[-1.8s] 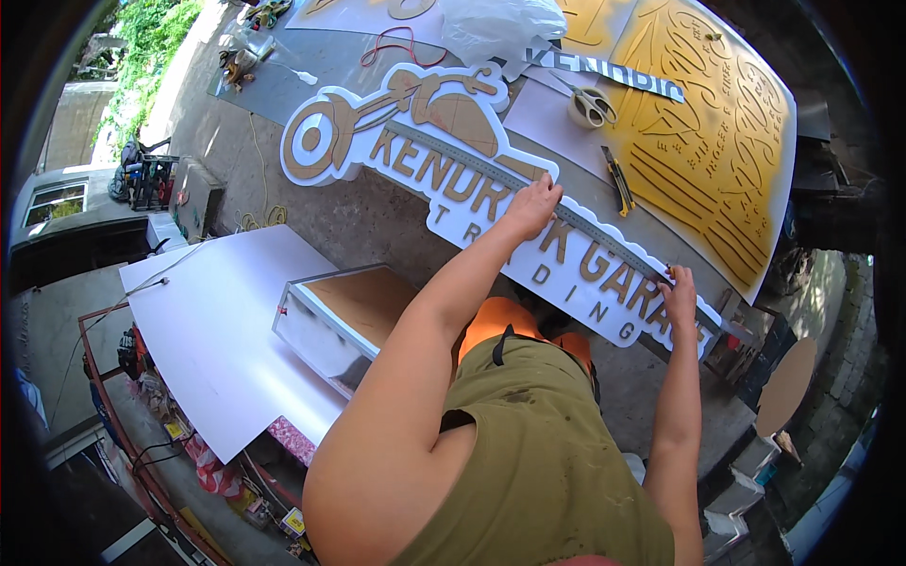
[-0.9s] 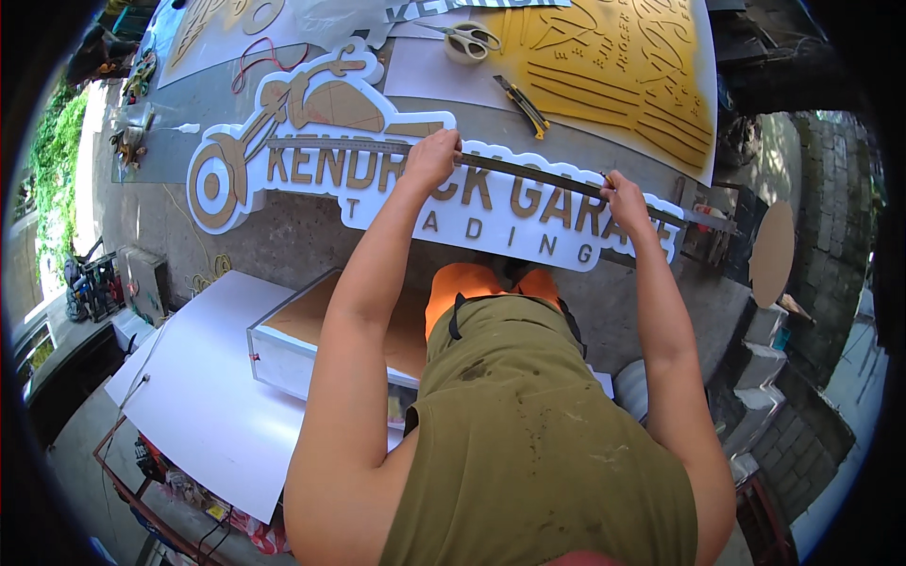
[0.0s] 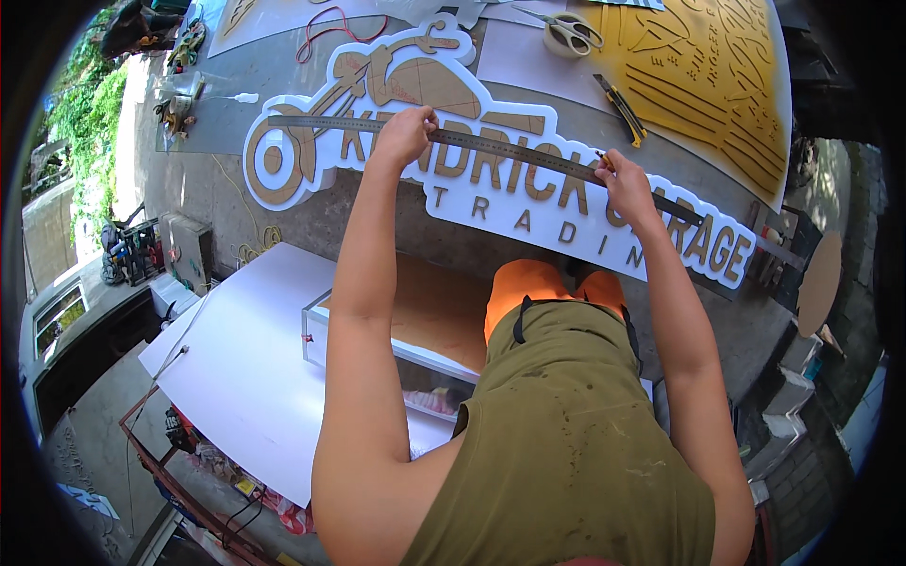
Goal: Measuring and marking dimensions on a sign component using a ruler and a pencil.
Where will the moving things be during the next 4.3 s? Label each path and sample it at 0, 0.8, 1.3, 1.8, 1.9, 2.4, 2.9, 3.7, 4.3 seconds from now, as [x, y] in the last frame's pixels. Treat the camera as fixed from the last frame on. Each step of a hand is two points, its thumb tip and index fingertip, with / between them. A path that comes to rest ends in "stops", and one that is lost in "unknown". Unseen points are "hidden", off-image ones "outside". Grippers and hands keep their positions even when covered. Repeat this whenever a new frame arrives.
long steel ruler: [478, 143] [498, 139] [535, 149] [550, 154] [553, 157] [553, 156] [528, 148] [474, 138] hidden
short pencil: [603, 157] [649, 182] [689, 208] [687, 209] [686, 212] [687, 212] [689, 212] [697, 218] hidden
left hand: [426, 123]/[428, 126] [436, 139]/[435, 124] [594, 180]/[604, 159] [604, 182]/[610, 169] [604, 183]/[611, 170] [604, 182]/[612, 170] [581, 167]/[582, 150] [413, 135]/[364, 130] unknown
right hand: [601, 167]/[603, 168] [645, 187]/[647, 180] [682, 215]/[690, 205] [682, 215]/[686, 202] [681, 216]/[684, 203] [682, 216]/[686, 202] [684, 218]/[688, 202] [690, 218]/[694, 203] unknown

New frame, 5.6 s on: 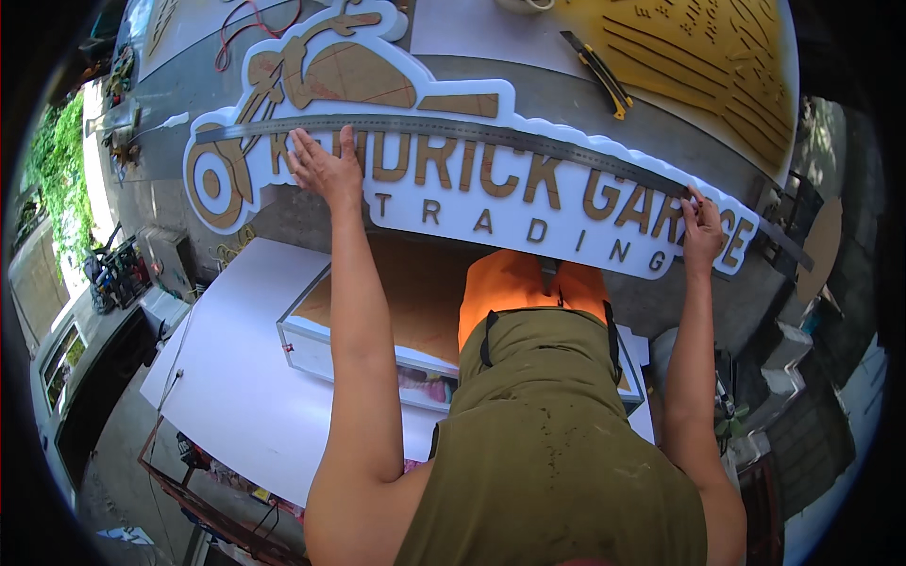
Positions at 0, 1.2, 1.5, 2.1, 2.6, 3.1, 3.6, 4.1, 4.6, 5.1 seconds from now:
long steel ruler: [442, 129] [495, 139] [489, 136] [488, 136] [487, 136] [482, 134] [427, 127] stops

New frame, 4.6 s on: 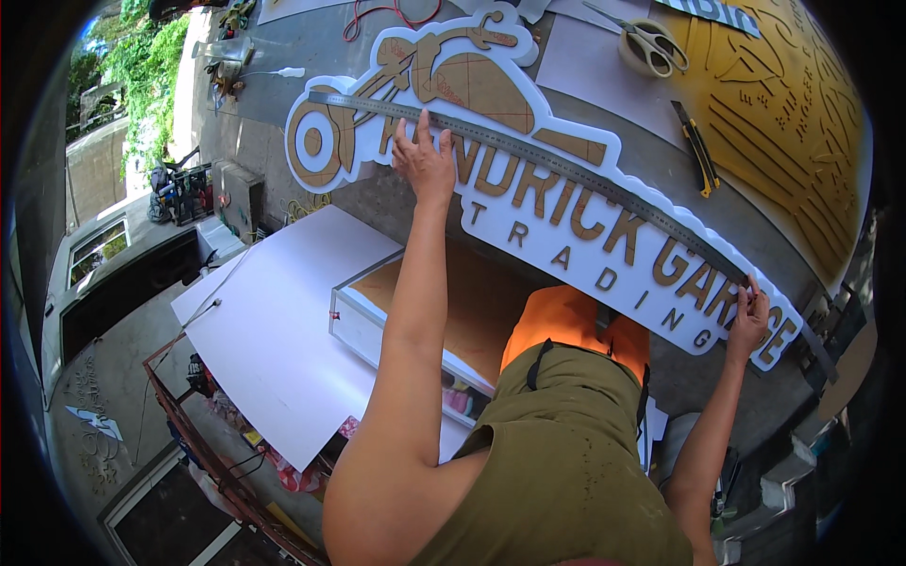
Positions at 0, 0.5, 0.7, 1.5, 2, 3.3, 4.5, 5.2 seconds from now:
long steel ruler: [535, 154] [532, 153] [532, 152] [532, 153] [532, 156] [595, 181] [596, 181] [588, 179]

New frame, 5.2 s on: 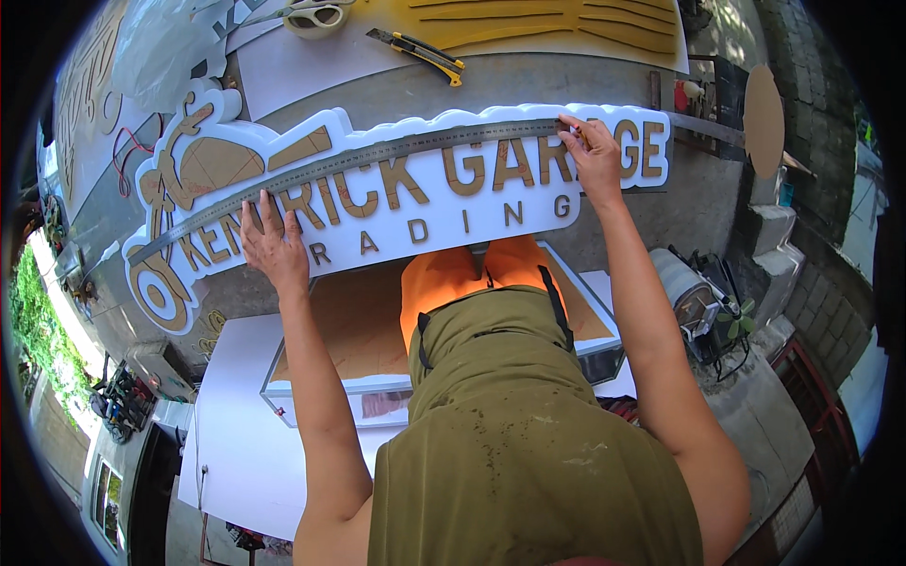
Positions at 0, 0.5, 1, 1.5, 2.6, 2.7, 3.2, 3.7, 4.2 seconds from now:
long steel ruler: [344, 161] [302, 174] [298, 175] [297, 175] [330, 138] stops
short pencil: [573, 130] [588, 132] [587, 131] [588, 131] [701, 112] [696, 107] [629, 137] [661, 171] [625, 155]
steel ruler: [706, 126] [706, 126] [706, 126] [706, 126] [693, 118] [700, 108] [708, 144] hidden hidden
left hand: [289, 213]/[265, 193] [228, 226]/[200, 227] [225, 213]/[202, 215] [222, 213]/[199, 215] [408, 310]/[391, 309] [419, 319]/[402, 319] [407, 307]/[395, 303] [359, 293]/[349, 282] [350, 274]/[339, 265]
right hand: [564, 137]/[564, 117] [576, 134]/[577, 113] [580, 133]/[578, 111] [577, 132]/[579, 110] [685, 101]/[698, 99] [680, 99]/[692, 96] [615, 143]/[615, 142] [654, 169]/[652, 171] [615, 159]/[614, 154]

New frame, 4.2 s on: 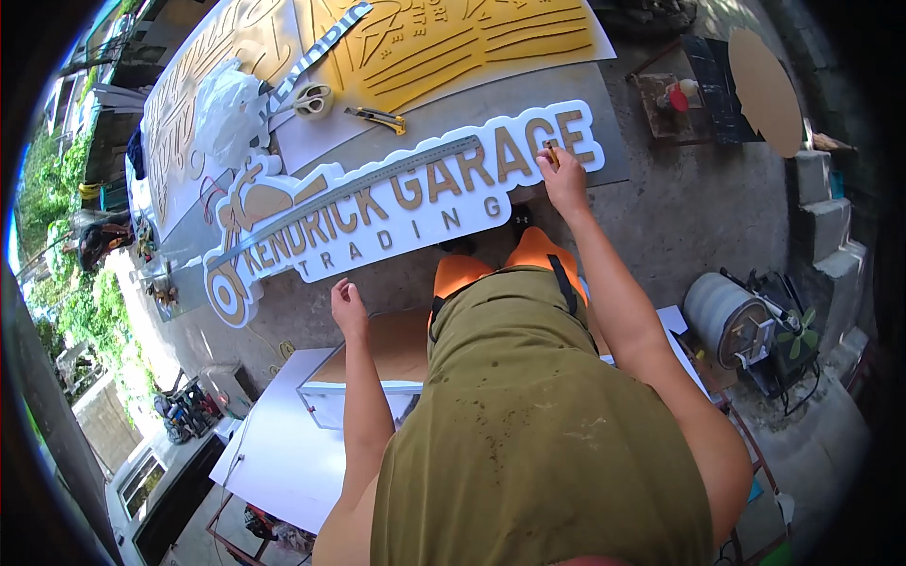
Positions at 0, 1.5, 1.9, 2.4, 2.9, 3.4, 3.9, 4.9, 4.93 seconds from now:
long steel ruler: [333, 194] [326, 206] [333, 206] [331, 209] [313, 217] stops
short pencil: [552, 151] [496, 142] [487, 143] [480, 145] [505, 142] stops
left hand: [350, 285]/[345, 280] [275, 236]/[256, 234] [270, 240]/[254, 237] [264, 246]/[247, 242] [273, 240]/[255, 239] [270, 240]/[254, 240] [267, 241]/[250, 248] stops
right hand: [540, 157]/[543, 154] [483, 149]/[488, 132] [479, 152]/[479, 136] [471, 153]/[471, 138] [494, 146]/[494, 132] stops

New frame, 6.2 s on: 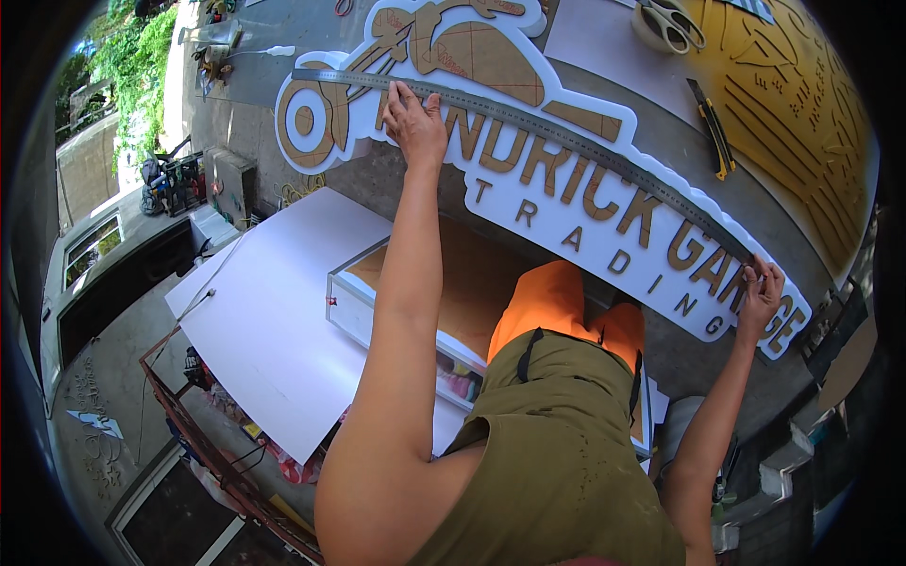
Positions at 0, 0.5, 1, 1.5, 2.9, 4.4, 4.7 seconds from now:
long steel ruler: [535, 126] [536, 126] [536, 126] [539, 127] [588, 152] [582, 148] [569, 144]

